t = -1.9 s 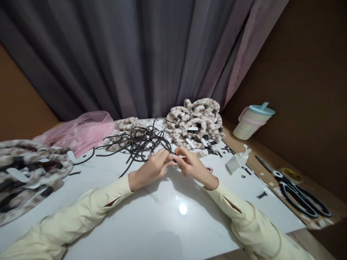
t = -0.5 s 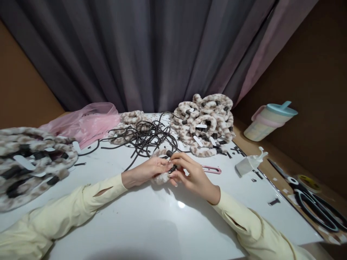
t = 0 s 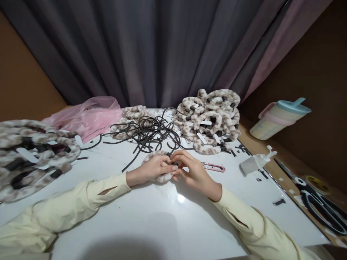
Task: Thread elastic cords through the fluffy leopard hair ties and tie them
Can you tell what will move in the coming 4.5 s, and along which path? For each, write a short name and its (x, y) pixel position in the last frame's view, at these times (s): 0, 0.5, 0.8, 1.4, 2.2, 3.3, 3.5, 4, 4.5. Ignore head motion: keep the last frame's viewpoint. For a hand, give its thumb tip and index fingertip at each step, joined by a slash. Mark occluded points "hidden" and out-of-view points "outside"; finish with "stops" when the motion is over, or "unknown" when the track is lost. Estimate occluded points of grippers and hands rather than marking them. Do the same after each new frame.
fluffy leopard hair tie: (161, 168) (162, 169) (162, 168) (168, 157) (163, 159) (161, 155) stops
pink thread snips: (212, 167) (212, 167) (212, 167) (212, 167) (204, 160) (181, 174) (180, 174) (179, 174) (177, 172)
left hand: (181, 167)/(175, 170) (179, 165)/(176, 174) (183, 165)/(177, 174) (179, 154)/(175, 159) (176, 156)/(175, 164) (173, 157)/(175, 165) (172, 156)/(174, 164) stops
right hand: (174, 170)/(172, 166) (176, 172)/(173, 170) (178, 169)/(175, 162) (167, 166)/(171, 180) (210, 165)/(208, 169) (182, 178)/(181, 167) (180, 177)/(178, 175) (178, 177)/(185, 191) (176, 175)/(177, 186)

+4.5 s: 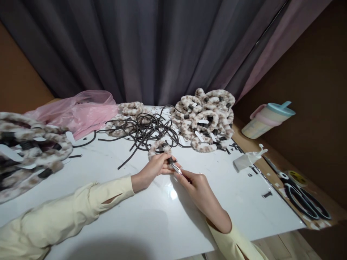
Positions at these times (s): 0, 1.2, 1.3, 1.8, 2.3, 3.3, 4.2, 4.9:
right hand: (177, 173)/(177, 183) (172, 169)/(175, 181) (172, 169)/(173, 181) (174, 167)/(176, 181) (175, 167)/(174, 180) (176, 168)/(174, 177) (177, 170)/(172, 176) (177, 171)/(174, 172)

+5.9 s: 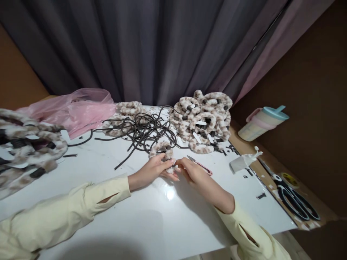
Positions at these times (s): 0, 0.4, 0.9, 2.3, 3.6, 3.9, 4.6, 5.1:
left hand: (177, 161)/(173, 163) (177, 161)/(177, 166) (180, 170)/(179, 170) (175, 174)/(176, 179) (175, 169)/(178, 168) (174, 167)/(177, 167) stops
right hand: (179, 167)/(179, 172) (181, 165)/(180, 172) (183, 166)/(172, 158) (177, 173)/(169, 172) (180, 168)/(170, 168) (179, 167)/(171, 167) (178, 169)/(171, 166) (176, 168)/(169, 164)

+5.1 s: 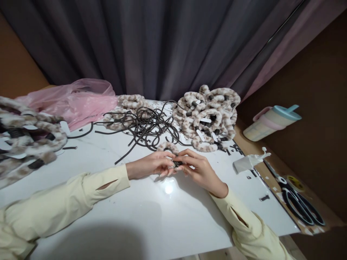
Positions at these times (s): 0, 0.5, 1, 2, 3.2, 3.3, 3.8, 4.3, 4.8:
white glue bottle: (247, 162) (247, 162) (247, 162) (247, 162) (250, 162) (252, 161) (208, 168) (202, 168) (202, 167)
left hand: (175, 164)/(179, 162) (177, 166)/(179, 163) (186, 169)/(179, 178) (185, 159)/(180, 166) (182, 159)/(180, 164) (182, 159)/(180, 164) (182, 159)/(180, 166) stops
right hand: (178, 166)/(172, 162) (175, 167)/(174, 165) (177, 171)/(177, 163) (187, 168)/(181, 173) (242, 161)/(243, 159) (245, 162)/(245, 160) (216, 167)/(206, 162) (209, 165)/(199, 162) (208, 165)/(199, 162)

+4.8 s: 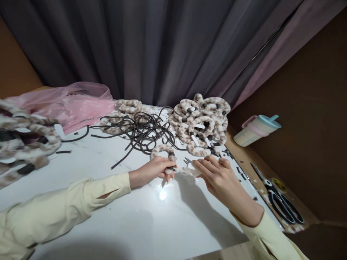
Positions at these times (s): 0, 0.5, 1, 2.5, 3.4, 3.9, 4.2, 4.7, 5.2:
fluffy leopard hair tie: (164, 157) (164, 157) (164, 156) (164, 157) (164, 157) (165, 157) (166, 157) (166, 158) (175, 159)
pink thread snips: (189, 162) (189, 162) (189, 162) (189, 162) (189, 162) (189, 162) (189, 162) (199, 168) (216, 170)
white glue bottle: (197, 171) (197, 171) (197, 170) (197, 170) (201, 171) (258, 156) (241, 159) (246, 159) (246, 159)
left hand: (180, 163)/(176, 172) (179, 163)/(175, 171) (179, 163)/(176, 171) (178, 164)/(176, 172) (180, 164)/(178, 171) (180, 165)/(178, 170) (180, 164)/(179, 169) (180, 164)/(179, 169) (183, 162)/(187, 168)
right hand: (202, 169)/(194, 166) (206, 168)/(194, 167) (205, 168)/(193, 167) (202, 167)/(194, 166) (207, 168)/(198, 166) (252, 155)/(253, 151) (235, 158)/(239, 154) (204, 174)/(204, 169) (213, 170)/(207, 173)

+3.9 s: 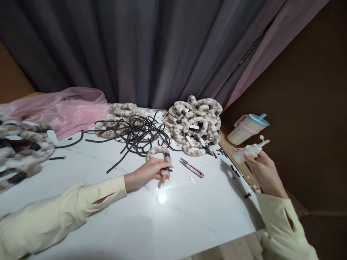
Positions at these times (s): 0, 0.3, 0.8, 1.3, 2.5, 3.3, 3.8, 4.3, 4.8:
fluffy leopard hair tie: (160, 159) (161, 159) (161, 159) (169, 160) (175, 165) (175, 164) (175, 165) (176, 166) (172, 164)
pink thread snips: (192, 168) (192, 168) (193, 168) (208, 169) (189, 185) (189, 185) (190, 185) (189, 187) (192, 188)
white glue bottle: (248, 153) (233, 157) (237, 157) stops
left hand: (174, 165)/(173, 171) (175, 164)/(174, 170) (175, 165)/(175, 170) (176, 162)/(181, 168) (176, 164)/(188, 169) (179, 164)/(189, 169) (179, 165)/(189, 170) (181, 165)/(190, 171) (183, 166)/(186, 174)
right hand: (243, 153)/(244, 149) (228, 156)/(232, 153) (199, 173)/(199, 169) (206, 169)/(201, 172) (183, 188)/(180, 187) (184, 187)/(179, 186) (185, 187)/(180, 189) (185, 188)/(180, 188) (186, 190)/(181, 190)

